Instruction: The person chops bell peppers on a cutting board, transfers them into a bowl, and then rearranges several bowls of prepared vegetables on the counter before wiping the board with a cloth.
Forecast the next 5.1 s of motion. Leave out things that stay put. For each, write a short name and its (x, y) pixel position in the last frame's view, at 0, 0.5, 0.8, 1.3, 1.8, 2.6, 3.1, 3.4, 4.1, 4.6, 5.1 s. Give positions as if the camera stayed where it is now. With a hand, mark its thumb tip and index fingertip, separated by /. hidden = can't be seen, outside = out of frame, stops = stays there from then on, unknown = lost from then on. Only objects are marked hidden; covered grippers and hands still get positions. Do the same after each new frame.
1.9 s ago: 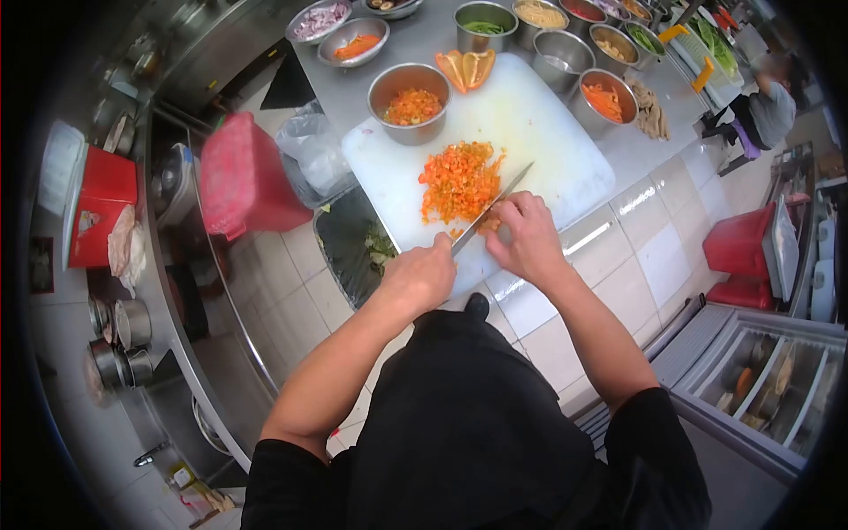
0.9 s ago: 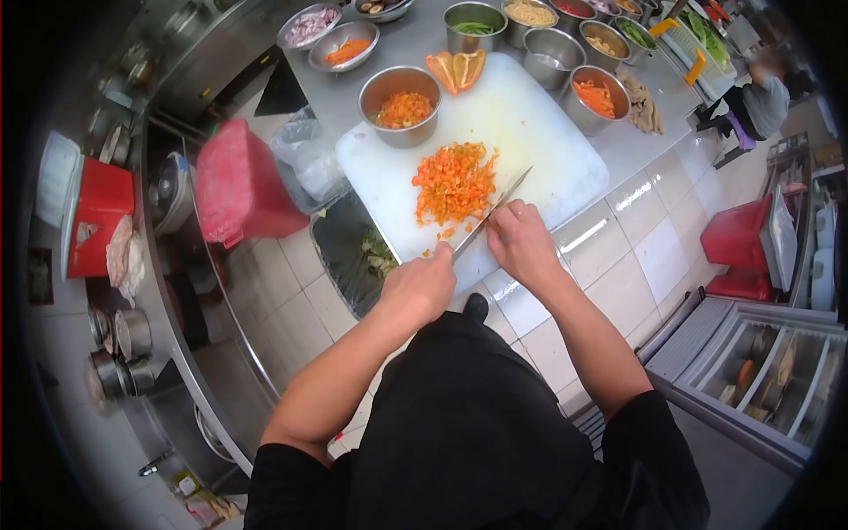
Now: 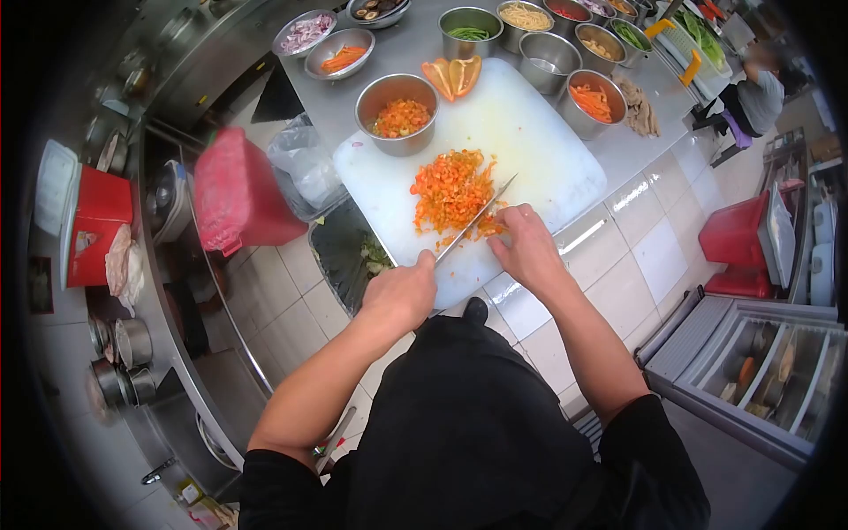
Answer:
chef's knife with yellow handle: (469, 225) (479, 222) (477, 224) (480, 217) (455, 188) (469, 217) (477, 221) (481, 228) (488, 204) (423, 252) (438, 236)
left hand: (426, 277)/(419, 269) (431, 272)/(423, 265) (431, 278)/(421, 270) (439, 265)/(428, 254) (422, 250)/(409, 243) (424, 274)/(415, 271) (435, 272)/(425, 266) (437, 277)/(428, 269) (415, 266)/(401, 245) (372, 311)/(371, 298) (384, 285)/(378, 282)
right hand: (494, 239)/(500, 219) (496, 234)/(503, 223) (504, 239)/(511, 231) (497, 229)/(501, 221) (495, 182)/(491, 170) (497, 222)/(502, 215) (500, 226)/(501, 218) (502, 231)/(506, 229) (435, 281)/(434, 222) (502, 255)/(514, 231) (480, 248)/(500, 216)

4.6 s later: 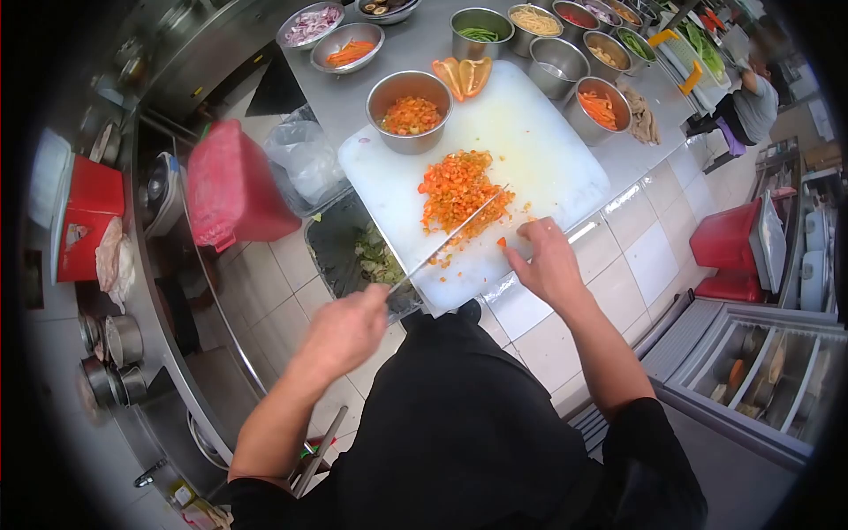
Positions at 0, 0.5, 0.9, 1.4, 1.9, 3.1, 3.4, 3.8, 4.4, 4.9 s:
chef's knife with yellow handle: (435, 252) (450, 237) (413, 185) (423, 188) (434, 199) (422, 283) (444, 282) (387, 232) (363, 265) (370, 195)
pile of diced orange bell pepper: (461, 193) (461, 193) (459, 187) (470, 200) (458, 201) (466, 189) (474, 188) (417, 112) (472, 186) (472, 186)
left hand: (382, 311)/(380, 298) (394, 285)/(388, 281) (369, 242)/(366, 233) (375, 239)/(373, 229) (385, 242)/(378, 240) (407, 312)/(407, 321) (426, 317)/(422, 323) (378, 273)/(384, 280) (331, 336)/(332, 325) (331, 250)/(337, 223)
right hand: (510, 256)/(522, 233) (489, 249)/(509, 218) (414, 273)/(475, 199) (467, 231)/(529, 169) (441, 220)/(483, 164) (435, 210)/(456, 184) (472, 199)/(478, 189) (393, 112)/(395, 98) (391, 94)/(396, 102) (501, 137)/(502, 144)

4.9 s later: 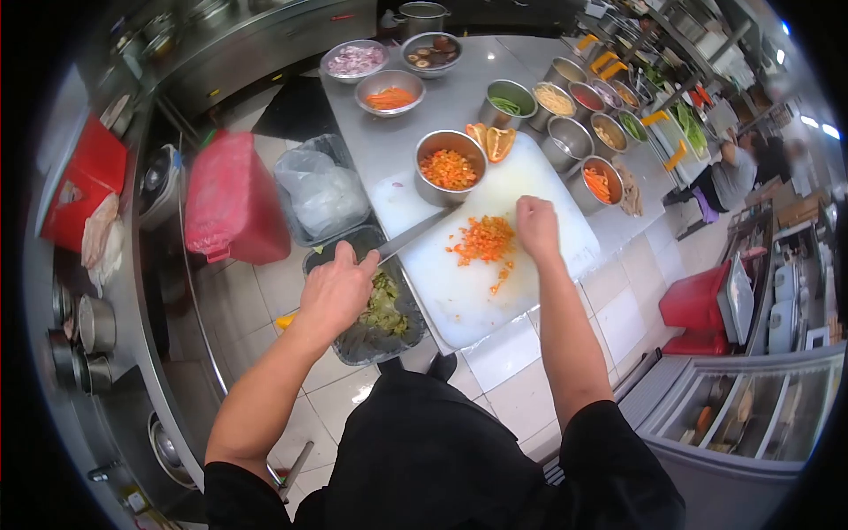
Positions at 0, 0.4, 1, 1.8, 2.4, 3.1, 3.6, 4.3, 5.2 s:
chef's knife with yellow handle: (408, 236) (454, 272) (457, 262) (482, 315) (402, 287) (486, 277) (490, 273) (479, 316) (360, 265)
pile of diced orange bell pepper: (485, 241) (489, 267) (489, 268) (514, 263) (446, 168) stops
left hand: (364, 280)/(372, 256) (398, 309)/(413, 288) (396, 295)/(410, 278) (467, 330)/(455, 333) (366, 339)/(366, 329) (434, 304)/(444, 287) (427, 276)/(443, 266) (445, 333)/(445, 321) (318, 302)/(336, 289)
right hand: (518, 202)/(517, 208) (531, 241)/(530, 234) (520, 272)/(547, 237) (511, 259)/(516, 251) (467, 127)/(468, 131) (553, 258)/(551, 250) (569, 272)/(569, 260) (519, 294)/(523, 277) (450, 171)/(453, 152)

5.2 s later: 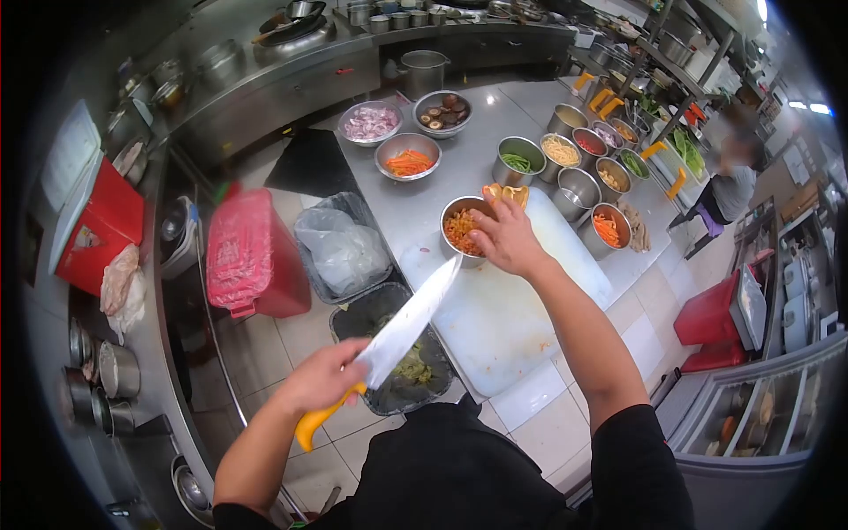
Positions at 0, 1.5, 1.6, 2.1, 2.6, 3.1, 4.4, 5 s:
chef's knife with yellow handle: (400, 331) (478, 354) (477, 357) (477, 358) (479, 353) (484, 316) (501, 317) (507, 326)
orange bell pepper wedges: (506, 195) (476, 190) (471, 188) (462, 180) (473, 163) (508, 311) stops
left hand: (365, 367)/(378, 353) (463, 405)/(454, 389) (460, 407)/(451, 392) (459, 407)/(452, 391) (460, 403)/(452, 395) (451, 366)/(449, 351) (461, 360)/(459, 353) (467, 365)/(465, 355)
right hand: (474, 237)/(474, 217) (495, 196)/(486, 193) (488, 194)/(481, 191) (474, 186)/(469, 181) (485, 179)/(482, 168) (527, 327)/(521, 317) (529, 323)/(526, 318) (532, 328)/(528, 322)

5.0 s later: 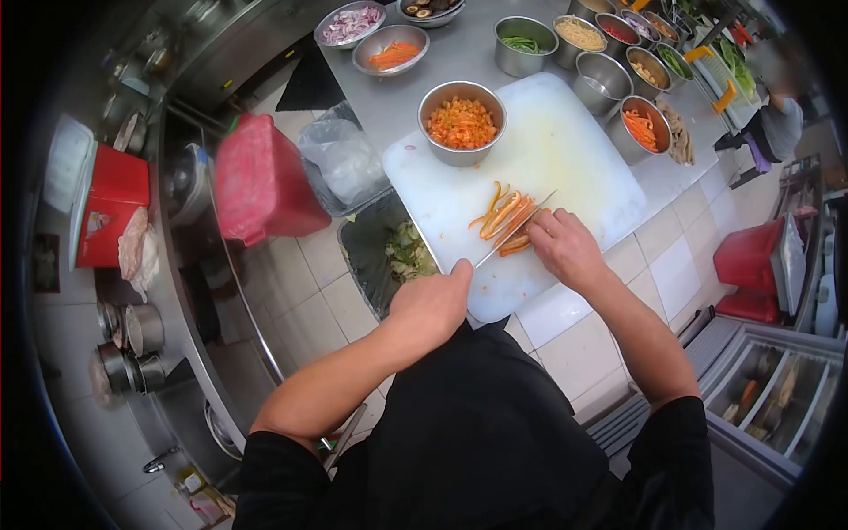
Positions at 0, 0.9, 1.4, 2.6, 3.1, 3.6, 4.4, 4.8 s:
chef's knife with yellow handle: (506, 238) (516, 234) (521, 245) (524, 249) (524, 247) (519, 245) (475, 285) (430, 263)
left hand: (454, 284)/(453, 272) (462, 287)/(462, 276) (469, 297)/(467, 285) (465, 300)/(462, 289) (471, 293)/(462, 280) (465, 296)/(458, 280) (426, 344)/(424, 313) (414, 326)/(405, 311)
right hand: (541, 242)/(535, 234) (549, 252)/(542, 239) (549, 251)/(542, 239) (552, 255)/(546, 245) (552, 255)/(547, 246) (548, 257)/(541, 244) (536, 269)/(545, 192) (507, 245)/(502, 194)

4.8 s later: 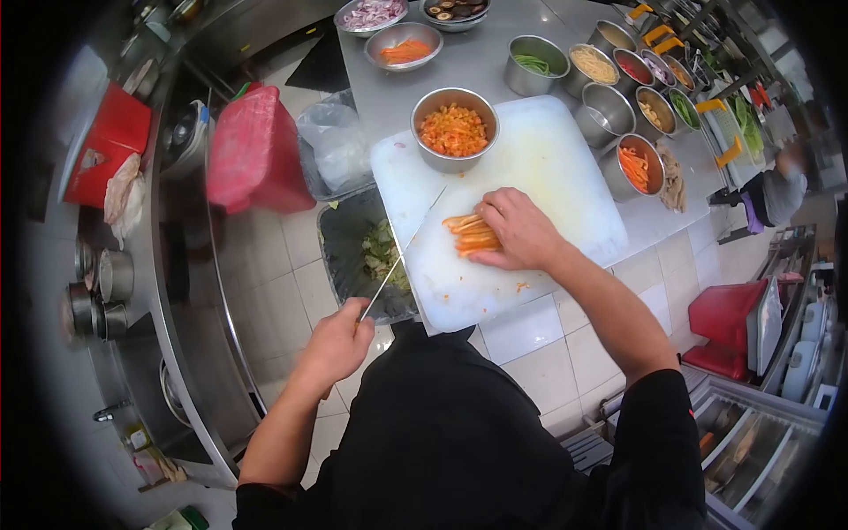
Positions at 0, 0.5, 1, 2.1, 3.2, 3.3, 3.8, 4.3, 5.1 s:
chef's knife with yellow handle: (396, 262) (423, 235) (439, 230) (451, 236) (464, 241) (467, 241) (473, 245) (478, 250) (489, 251)
orange bell pepper wedges: (476, 233) (476, 218) (469, 216) (469, 214) (472, 216) (478, 216) (482, 220) (481, 223) (483, 229)
left hand: (369, 321)/(363, 305) (388, 283)/(383, 278) (390, 286)/(385, 278) (401, 290)/(396, 282) (413, 295)/(408, 282) (419, 293)/(410, 280) (424, 292)/(415, 279) (423, 300)/(420, 292) (439, 298)/(431, 291)
right hand: (476, 259)/(480, 207) (463, 239)/(494, 203) (473, 227)/(475, 218) (481, 229)/(481, 221) (488, 240)/(489, 230) (492, 239)/(495, 231) (499, 243)/(502, 236) (501, 244)/(503, 237) (509, 248)/(512, 240)

